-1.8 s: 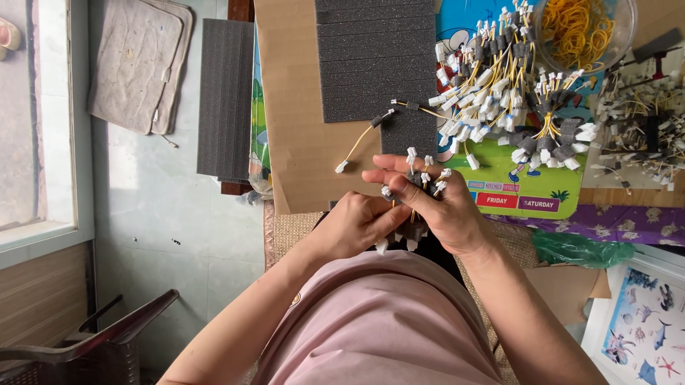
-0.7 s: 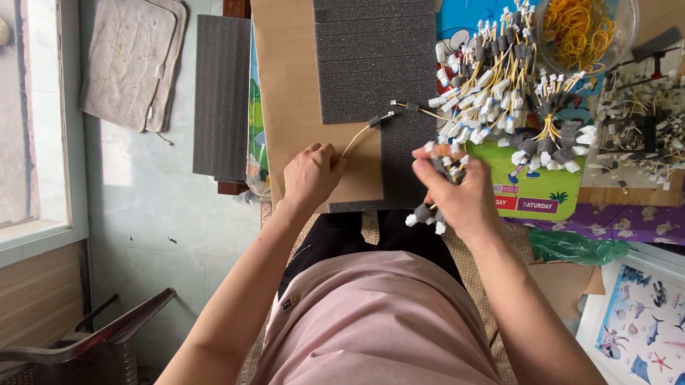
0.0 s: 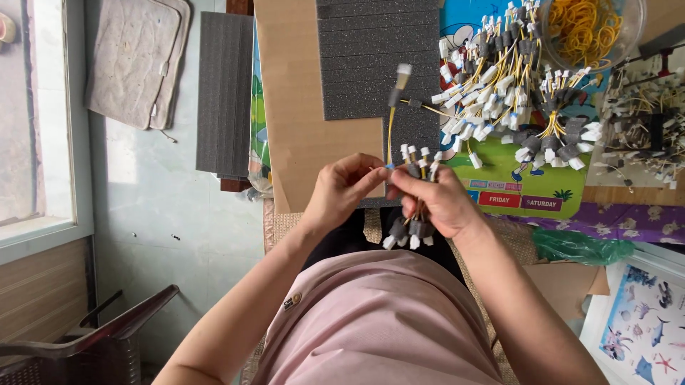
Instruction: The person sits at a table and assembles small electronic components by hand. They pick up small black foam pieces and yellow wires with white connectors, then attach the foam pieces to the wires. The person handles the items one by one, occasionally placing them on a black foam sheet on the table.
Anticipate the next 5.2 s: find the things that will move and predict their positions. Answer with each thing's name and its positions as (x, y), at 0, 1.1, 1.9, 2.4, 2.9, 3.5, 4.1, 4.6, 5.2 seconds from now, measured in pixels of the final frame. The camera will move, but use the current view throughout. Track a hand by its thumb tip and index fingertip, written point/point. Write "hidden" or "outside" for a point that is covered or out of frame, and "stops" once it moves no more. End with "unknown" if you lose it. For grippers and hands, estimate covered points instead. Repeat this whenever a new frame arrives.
bundle of foam-wrapped yellow wires: (414, 200) (418, 193) (428, 193) (430, 208) (437, 187) (437, 192) (430, 203) (427, 197) (489, 191)
yellow wire with white connectors: (391, 123) (373, 124) (366, 121) (355, 209) (364, 147) (344, 167) (340, 175) (407, 187) hidden
dark gray foam strip: hidden (384, 166) (392, 164) (377, 171) (403, 170) (397, 168) (391, 172) (395, 233) hidden
left hand: (382, 175)/(388, 172) (378, 169)/(372, 142) (382, 175)/(381, 159) (353, 140)/(361, 131) (387, 202)/(398, 187) (387, 188)/(392, 122) (386, 188)/(388, 158) (406, 209)/(399, 214) (438, 120)/(440, 110)
right hand: (396, 177)/(394, 181) (411, 164)/(404, 158) (419, 164)/(409, 157) (407, 192)/(404, 194) (430, 150)/(430, 155) (417, 169)/(414, 164) (416, 162)/(411, 168) (424, 159)/(407, 158) (483, 158)/(478, 151)

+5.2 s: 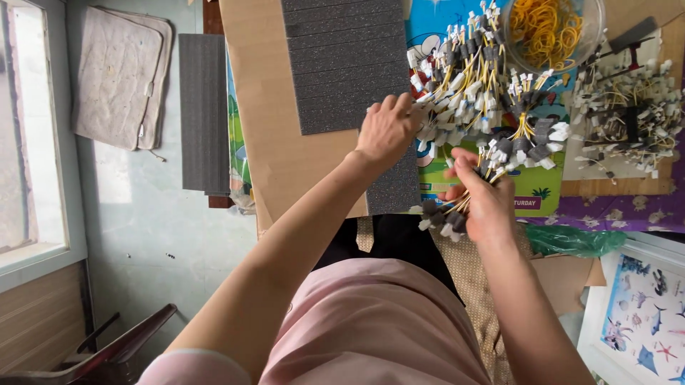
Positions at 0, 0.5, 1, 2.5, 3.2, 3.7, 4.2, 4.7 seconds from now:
bundle of foam-wrapped yellow wires: (471, 192) (409, 193) (404, 190) (401, 188) (413, 207) (408, 197) (407, 192) (404, 192)
yellow wire with white connectors: (415, 110) (352, 172) (355, 159) (349, 170) (358, 238) (333, 147) (341, 127) (337, 130)
dark gray foam strip: hidden hidden hidden (251, 126) (370, 169) (371, 165) (370, 157) (366, 163)
left hand: (416, 127)/(418, 116) (344, 139)/(341, 128) (325, 99)/(324, 92) (214, 127)/(220, 128) (354, 174)/(356, 168) (357, 173)/(354, 192) (357, 168)/(361, 182) (358, 166)/(356, 184)
right hand: (461, 161)/(457, 154) (391, 176)/(387, 175) (393, 166)/(386, 167) (386, 169)/(376, 161) (395, 194)/(381, 183) (392, 165)/(387, 154) (386, 170)/(392, 158) (380, 174)/(388, 162)

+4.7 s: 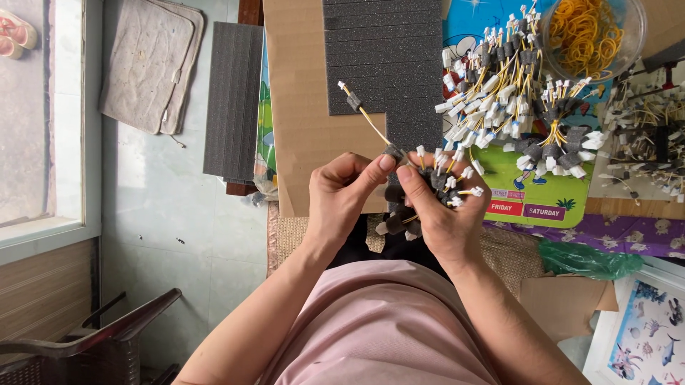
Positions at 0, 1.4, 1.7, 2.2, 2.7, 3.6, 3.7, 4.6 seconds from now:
bundle of foam-wrapped yellow wires: (430, 192) (443, 219) (452, 203) (458, 198) (450, 200) (441, 201) (437, 201) (406, 187)
yellow wire with white connectors: (372, 124) (364, 224) (370, 190) (379, 130) (353, 171) (393, 145) (399, 185) hidden
dark gray foam strip: (394, 160) (386, 180) (408, 188) (423, 157) (407, 169) hidden hidden hidden
left hand: (385, 163)/(380, 181) (380, 161)/(378, 148) (406, 209)/(404, 190) (409, 210)/(419, 164) (404, 203)/(415, 143) (401, 207)/(394, 198) (412, 229)/(395, 229) (379, 108)/(376, 101)
right hand: (407, 172)/(416, 162) (417, 202)/(413, 198) (428, 171)/(431, 172) (447, 170)/(449, 161) (429, 179)/(427, 170) (424, 165)/(422, 154) (428, 162)/(416, 147) (415, 188)/(410, 182)

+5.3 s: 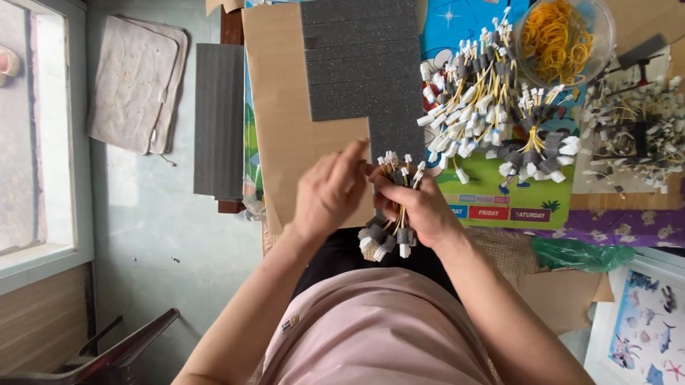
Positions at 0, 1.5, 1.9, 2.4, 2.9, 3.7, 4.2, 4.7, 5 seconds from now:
bundle of foam-wrapped yellow wires: (393, 205) (434, 212) (432, 217) (414, 224) (415, 227) (431, 225) (414, 211) (358, 201) (361, 191)
yellow wire with white connectors: hidden (370, 167) (371, 172) (359, 172) (364, 178) (370, 186) (363, 150) (322, 159) (318, 154)
yellow wire with white connectors: hidden (360, 165) (354, 173) (341, 176) (340, 177) (314, 162) (318, 184) stops
dark gray foam strip: hidden (398, 185) (291, 161) (347, 176) (351, 179) (306, 163) (302, 166) (285, 164) (296, 171)
left hand: (356, 163)/(359, 142) (394, 198)/(395, 213) (320, 167)/(306, 160) (360, 181)/(351, 167) (356, 182)/(351, 167) (323, 175)/(305, 173) (300, 166)/(306, 169) (288, 166)/(293, 164) (300, 175)/(302, 174)
right hand: (380, 184)/(375, 181) (423, 185)/(425, 176) (434, 181)/(427, 174) (423, 188)/(412, 181) (421, 195)/(413, 188) (432, 201)/(423, 190) (406, 183)/(402, 172) (354, 176)/(350, 172) (353, 169)/(346, 162)

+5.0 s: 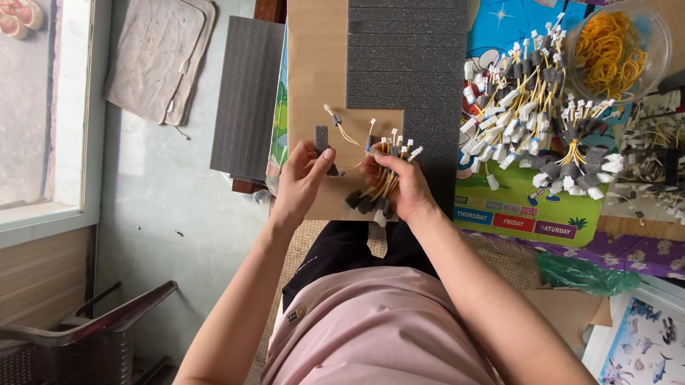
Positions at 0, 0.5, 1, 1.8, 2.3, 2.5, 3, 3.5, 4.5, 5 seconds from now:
bundle of foam-wrapped yellow wires: (385, 180) (375, 177) (412, 184) (410, 195) (419, 215) (430, 227) (441, 230) (443, 234) (447, 208) (455, 205)
yellow wire with white connectors: (347, 136) (338, 130) (368, 121) (372, 114) (339, 175) (344, 199) (358, 229) (357, 221) (391, 130) (379, 131)
dark gray foam strip: (324, 150) (280, 150) (373, 162) (362, 195) (373, 190) (386, 177) (386, 201) (390, 195) (420, 165) (413, 162)
left hand: (329, 155)/(330, 154) (263, 140)/(277, 147) (372, 156)/(375, 179) (378, 155)/(380, 164) (371, 192)/(373, 175) (384, 179)/(387, 143) (375, 166)/(385, 140) (395, 157)/(394, 125) (415, 206)/(415, 180) (408, 200)/(418, 146)
right hand: (381, 156)/(373, 148) (367, 151)/(364, 147) (394, 168)/(402, 160) (388, 181)/(399, 178) (408, 194)/(414, 187) (427, 209)/(420, 201) (422, 216)/(418, 210) (424, 228)/(423, 222) (443, 170)/(458, 161) (435, 190)/(441, 178)

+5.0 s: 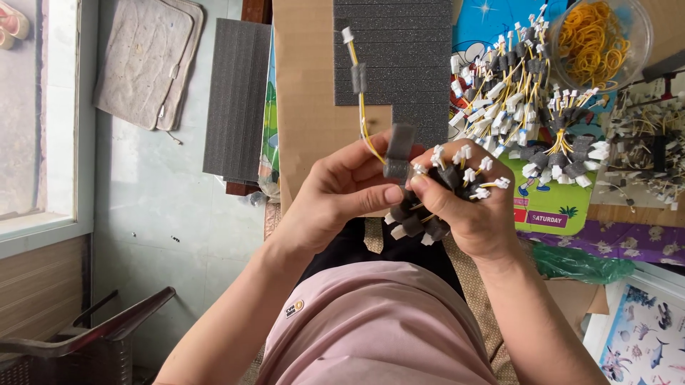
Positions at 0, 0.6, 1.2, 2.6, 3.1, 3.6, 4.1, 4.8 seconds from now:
bundle of foam-wrapped yellow wires: (441, 195) (428, 214) (431, 204) (411, 215) (410, 214) (422, 209) (436, 203) (443, 212)
yellow wire with white connectors: (363, 123) (340, 176) (418, 193) hidden hidden hidden hidden hidden
yellow wire with white connectors: (356, 152) (356, 152) (356, 152) (376, 175) (378, 183) hidden hidden (388, 149)
dark gray foam strip: (398, 153) (393, 175) hidden hidden hidden hidden hidden hidden
dark gray foam strip: hidden hidden hidden hidden (436, 89) (391, 170) (397, 174) (377, 180)
left hand: (394, 192)/(402, 137) (396, 194)/(405, 155) (409, 216)/(390, 232) (413, 142)/(383, 113) (417, 61)/(421, 70) (385, 181)/(393, 108) (395, 182)/(391, 108) (366, 190)/(379, 207)
right hand: (421, 181)/(427, 168) (425, 171)/(420, 175) (429, 162)/(408, 152) (389, 195)/(387, 203) (385, 195)/(383, 202) (405, 191)/(398, 176) (412, 187)/(411, 172) (434, 183)/(432, 171)

